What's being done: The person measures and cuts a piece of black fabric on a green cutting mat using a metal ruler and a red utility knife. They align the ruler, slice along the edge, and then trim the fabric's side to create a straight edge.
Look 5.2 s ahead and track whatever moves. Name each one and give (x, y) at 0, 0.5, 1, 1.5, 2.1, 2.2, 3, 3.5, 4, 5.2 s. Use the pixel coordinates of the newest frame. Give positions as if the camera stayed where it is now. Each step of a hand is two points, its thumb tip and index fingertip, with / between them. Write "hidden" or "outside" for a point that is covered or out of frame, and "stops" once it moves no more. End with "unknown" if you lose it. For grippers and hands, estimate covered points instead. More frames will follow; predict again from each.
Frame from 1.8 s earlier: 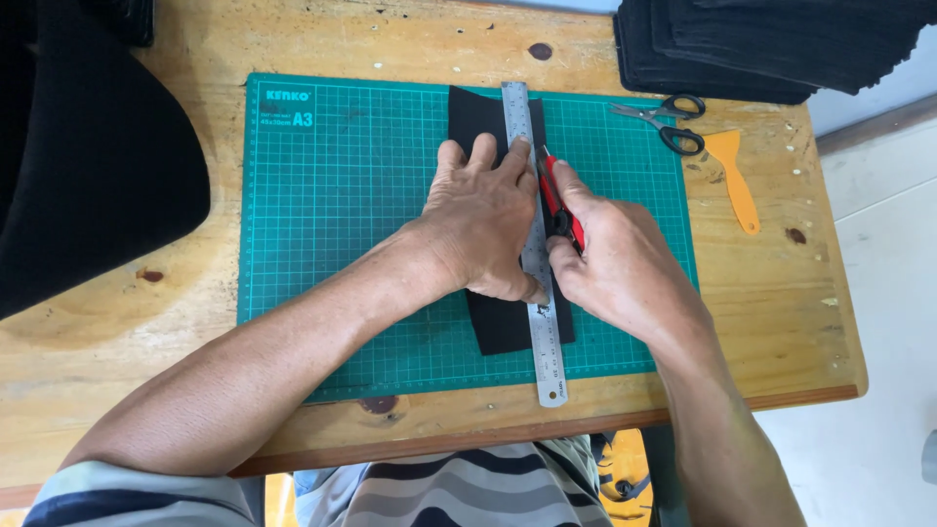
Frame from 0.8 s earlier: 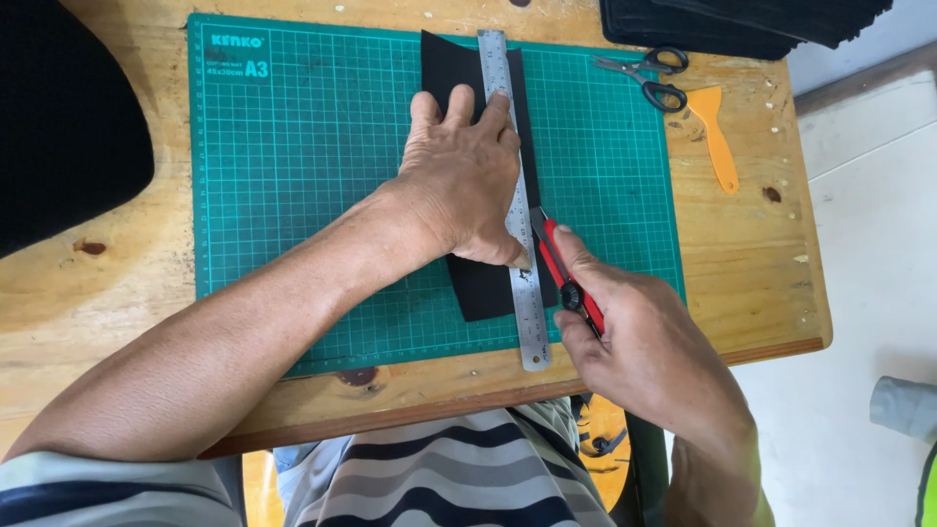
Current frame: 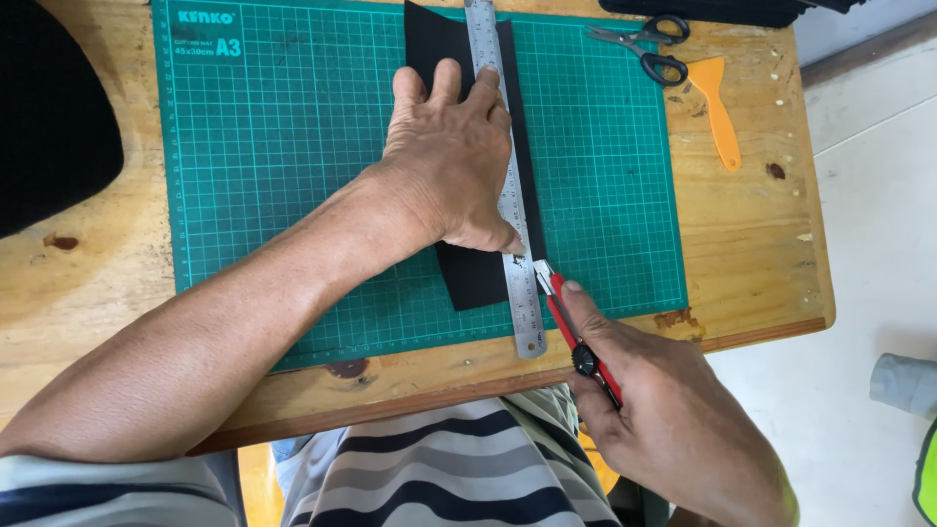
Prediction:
red utility knife: (577, 337) (581, 372) (588, 124) (537, 78) (527, 89) (527, 91) (541, 137) (558, 224) (576, 296) (566, 108)
left hand: (523, 259)/(489, 119) (522, 260)/(488, 124) (521, 257)/(490, 119) (516, 246)/(489, 115) (513, 243)/(488, 121) (514, 244)/(487, 120) (519, 256)/(489, 125) stops
right hand: (581, 383)/(564, 280) (588, 426)/(574, 318) (572, 167)/(599, 73) (524, 114)/(538, 35) (523, 134)/(527, 43) (524, 133)/(523, 41) (548, 175)/(529, 88) (558, 267)/(548, 167) (581, 338)/(558, 233) (550, 153)/(571, 58)

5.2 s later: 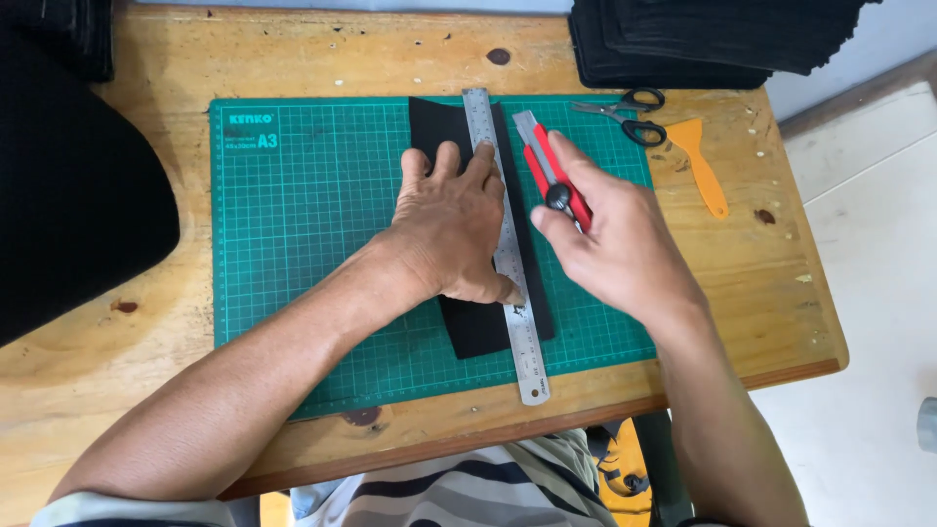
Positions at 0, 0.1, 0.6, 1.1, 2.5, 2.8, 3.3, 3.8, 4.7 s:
red utility knife: (550, 177) (533, 153) (521, 150) (516, 156) (529, 208) (525, 209) (525, 207) (533, 222) (545, 259)
right hand: (539, 215)/(553, 136) (520, 186)/(536, 114) (515, 188)/(522, 120) (523, 189)/(510, 122) (527, 243)/(524, 162) (524, 245)/(526, 163) (529, 241)/(527, 162) (532, 253)/(521, 175) (543, 293)/(542, 212)

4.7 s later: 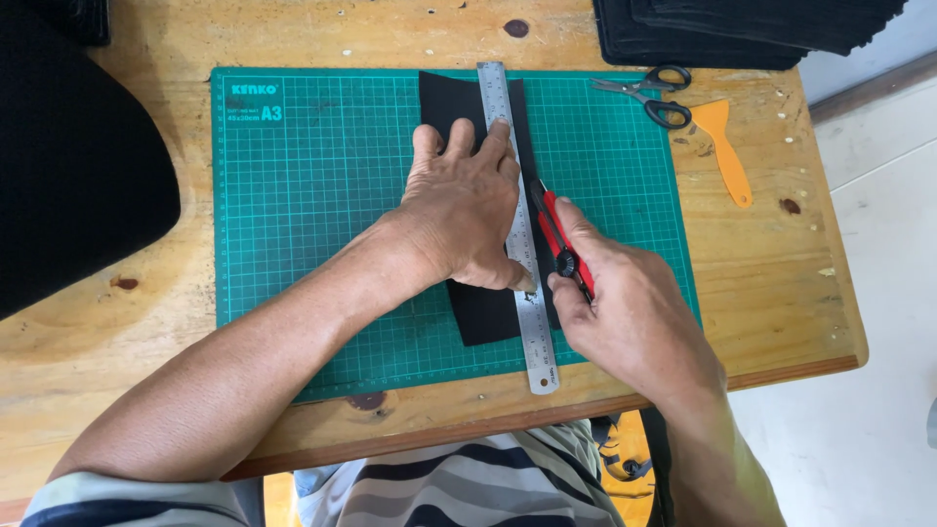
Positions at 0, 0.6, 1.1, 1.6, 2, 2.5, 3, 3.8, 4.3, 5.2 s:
red utility knife: (561, 246) (557, 251) (563, 291) (581, 290) (570, 298) (570, 302) (563, 306) (636, 340) (576, 181) (609, 149)
thin black fabric strip: hidden hidden hidden hidden hidden hidden hidden (542, 217) (542, 217) (588, 187)
right hand: (557, 281)/(559, 196) (552, 285)/(555, 199) (565, 332)/(560, 239) (577, 330)/(585, 237) (567, 336)/(569, 246) (567, 343)/(569, 251) (558, 345)/(561, 254) (623, 390)/(655, 274) (554, 220)/(566, 225) (600, 200)/(607, 190)

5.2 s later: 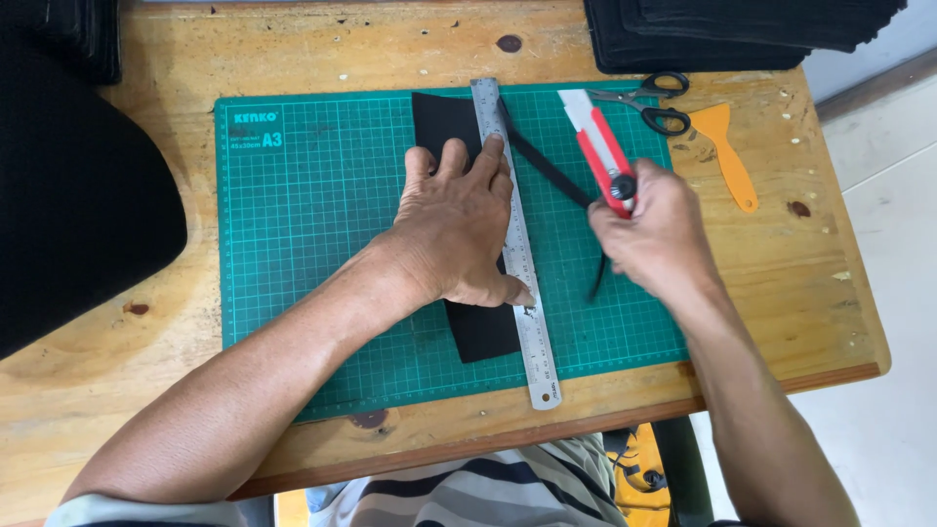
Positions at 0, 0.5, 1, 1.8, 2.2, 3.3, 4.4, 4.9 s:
red utility knife: (605, 158) (778, 195) (716, 207) (695, 219) stops
black fabric piece: (470, 227) (466, 231) (467, 231) (469, 234) (466, 229) (426, 207) (361, 150) (366, 130)
thin black fabric strip: (584, 198) (734, 226) (735, 183) (766, 231) (766, 231) (788, 300) (788, 269) (790, 313)
left hand: (534, 306)/(502, 175) (530, 305)/(502, 175) (530, 305)/(502, 173) (447, 168)/(427, 115) (426, 142)/(431, 118) (457, 146)/(440, 78) (391, 73)/outside (389, 62)/outside
right hand: (597, 210)/(605, 200) (743, 237)/(762, 242) (695, 231)/(728, 213) (510, 236)/(502, 191) (610, 156)/(605, 141) (742, 223)/(725, 227) (758, 187)/(765, 173) (812, 251)/(824, 200)

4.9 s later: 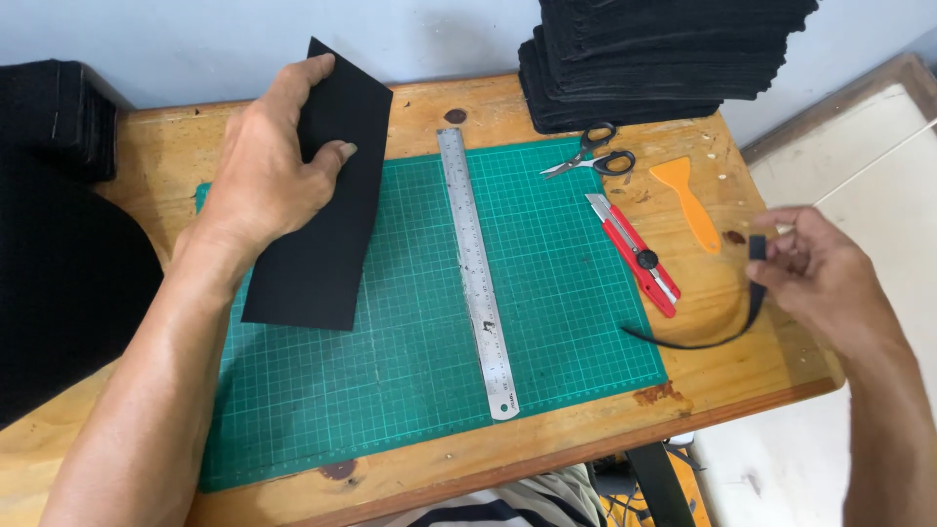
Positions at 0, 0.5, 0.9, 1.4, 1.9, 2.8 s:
black fabric piece: (325, 205) (300, 98) (373, 280) (387, 288) (463, 270) (399, 316)
orange plastic scraper: (688, 201) (688, 201) (670, 206) (671, 196) (682, 197) (373, 336)
left hand: (341, 148)/(321, 52) (254, 109)/(263, 71) (329, 359)/(371, 350) (338, 394)/(374, 373) (448, 358)/(458, 343) (443, 465)/(425, 382)

